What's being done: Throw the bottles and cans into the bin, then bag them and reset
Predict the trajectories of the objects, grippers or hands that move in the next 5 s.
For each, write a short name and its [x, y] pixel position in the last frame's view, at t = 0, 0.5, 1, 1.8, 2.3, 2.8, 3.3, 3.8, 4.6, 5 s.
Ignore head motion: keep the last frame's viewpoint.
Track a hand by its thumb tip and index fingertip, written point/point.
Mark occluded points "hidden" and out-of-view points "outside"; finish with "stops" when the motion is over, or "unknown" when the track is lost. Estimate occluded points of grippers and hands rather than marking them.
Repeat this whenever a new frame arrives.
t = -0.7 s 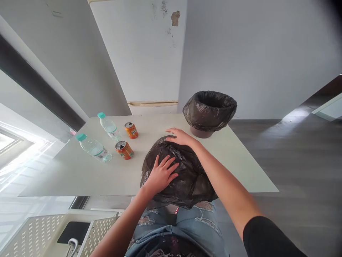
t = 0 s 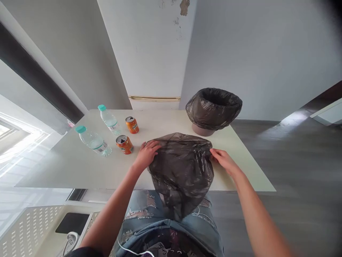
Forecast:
loose black trash bag: [180, 168] [175, 166] [171, 157] [164, 157] [172, 158] [168, 158] [169, 157] [169, 157] [165, 158] [172, 160]
left hand: [156, 153]/[163, 148] [168, 165]/[164, 154] [162, 154]/[162, 144] [177, 128]/[177, 122] [152, 131]/[154, 125] [141, 129]/[145, 125] [144, 128]/[146, 126] [144, 129]/[147, 126] [156, 130]/[157, 131] [139, 193]/[147, 177]
right hand: [209, 149]/[210, 155] [204, 154]/[203, 153] [219, 158]/[216, 161] [189, 128]/[188, 126] [192, 129]/[190, 127] [195, 128]/[191, 127] [199, 122]/[192, 122] [192, 151]/[192, 141] [201, 153]/[197, 151] [201, 184]/[200, 172]

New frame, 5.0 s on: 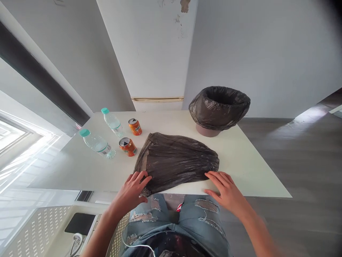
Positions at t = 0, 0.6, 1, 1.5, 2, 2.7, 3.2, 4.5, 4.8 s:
loose black trash bag: [175, 161] [179, 170] [176, 160] [177, 156] [176, 154] [179, 155] [179, 156] [180, 158] [181, 159]
left hand: [143, 196]/[151, 179] [141, 184]/[144, 181] [149, 148]/[149, 146] [150, 145]/[150, 141] [184, 160]/[184, 148] [173, 159]/[172, 147] [177, 155]/[176, 144] [156, 155]/[156, 143] [156, 157]/[158, 150]
right hand: [207, 187]/[205, 174] [225, 191]/[222, 193] [211, 155]/[210, 158] [202, 147]/[205, 151] [186, 158]/[183, 149] [193, 157]/[193, 146] [194, 157]/[192, 146] [222, 157]/[223, 154] [214, 159]/[218, 160]

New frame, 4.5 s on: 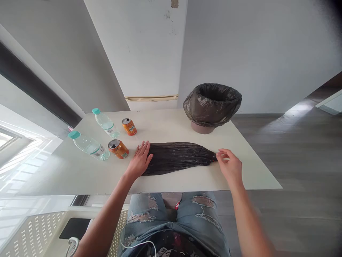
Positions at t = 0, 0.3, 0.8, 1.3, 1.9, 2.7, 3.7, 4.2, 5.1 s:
loose black trash bag: [175, 156] [177, 157] [192, 158] [180, 160] [165, 164] [168, 163] [172, 176] [173, 167] [174, 161]
left hand: [152, 155]/[151, 143] [151, 157]/[154, 149] [157, 163]/[159, 155] [157, 164]/[161, 156] [150, 164]/[156, 154] [161, 172]/[169, 164] [154, 192]/[159, 185] [159, 167]/[161, 163] [175, 168]/[176, 155]
right hand: [217, 153]/[218, 150] [209, 156]/[213, 157] [220, 149]/[219, 147] [199, 151]/[204, 137] [166, 162]/[164, 147] [176, 160]/[172, 147] [192, 194]/[185, 185] [189, 164]/[187, 166] [184, 159]/[184, 150]

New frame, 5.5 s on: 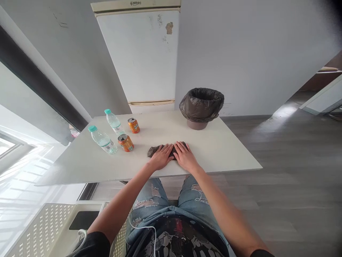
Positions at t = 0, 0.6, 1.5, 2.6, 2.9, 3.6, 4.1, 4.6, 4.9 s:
loose black trash bag: [171, 151] [171, 151] [163, 151] [168, 150] [172, 151] [176, 149] [166, 163] [165, 156] [165, 154]
left hand: [174, 157]/[174, 146] [171, 156]/[173, 146] [171, 141]/[172, 135] [152, 143]/[156, 139] [169, 146]/[170, 144] [170, 150]/[172, 150] [154, 175]/[166, 165] [159, 159]/[157, 159] [158, 157]/[155, 149]
right hand: [174, 153]/[174, 144] [175, 153]/[175, 144] [179, 152]/[178, 144] [184, 147]/[182, 138] [194, 148]/[192, 146] [184, 152]/[187, 141] [177, 172]/[167, 165] [171, 160]/[170, 155] [171, 155]/[173, 148]

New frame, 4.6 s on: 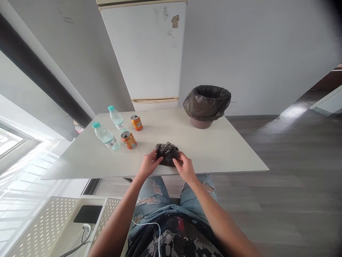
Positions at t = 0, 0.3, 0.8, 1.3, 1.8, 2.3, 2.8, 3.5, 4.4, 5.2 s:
loose black trash bag: [168, 154] [168, 152] [165, 155] [165, 154] [164, 154] [164, 154] [168, 154] [193, 149] [190, 153] [182, 156]
left hand: [162, 158]/[160, 157] [161, 155]/[159, 147] [164, 153]/[165, 144] [163, 153]/[162, 144] [163, 154]/[162, 145] [163, 154]/[162, 145] [162, 151]/[160, 141] [150, 149]/[153, 148] [153, 150]/[156, 150] [154, 151]/[156, 150]
right hand: [175, 158]/[173, 154] [174, 154]/[177, 147] [167, 149]/[161, 144] [164, 151]/[164, 145] [164, 151]/[164, 145] [164, 152]/[164, 145] [182, 142]/[179, 135] [185, 160]/[184, 150] [205, 152]/[207, 154] [188, 154]/[188, 149]

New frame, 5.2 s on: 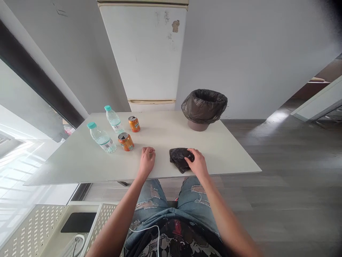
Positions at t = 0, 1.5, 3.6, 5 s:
loose black trash bag: [181, 158] [218, 158] stops
small bin with black liner: [203, 109] [193, 114] [145, 128] [145, 128]
clear plastic bottle with teal cap: [102, 138] [102, 138] [102, 88] hidden
right hand: [186, 157]/[187, 151] [199, 109]/[198, 107] [106, 78]/[109, 65] [141, 94]/[140, 97]

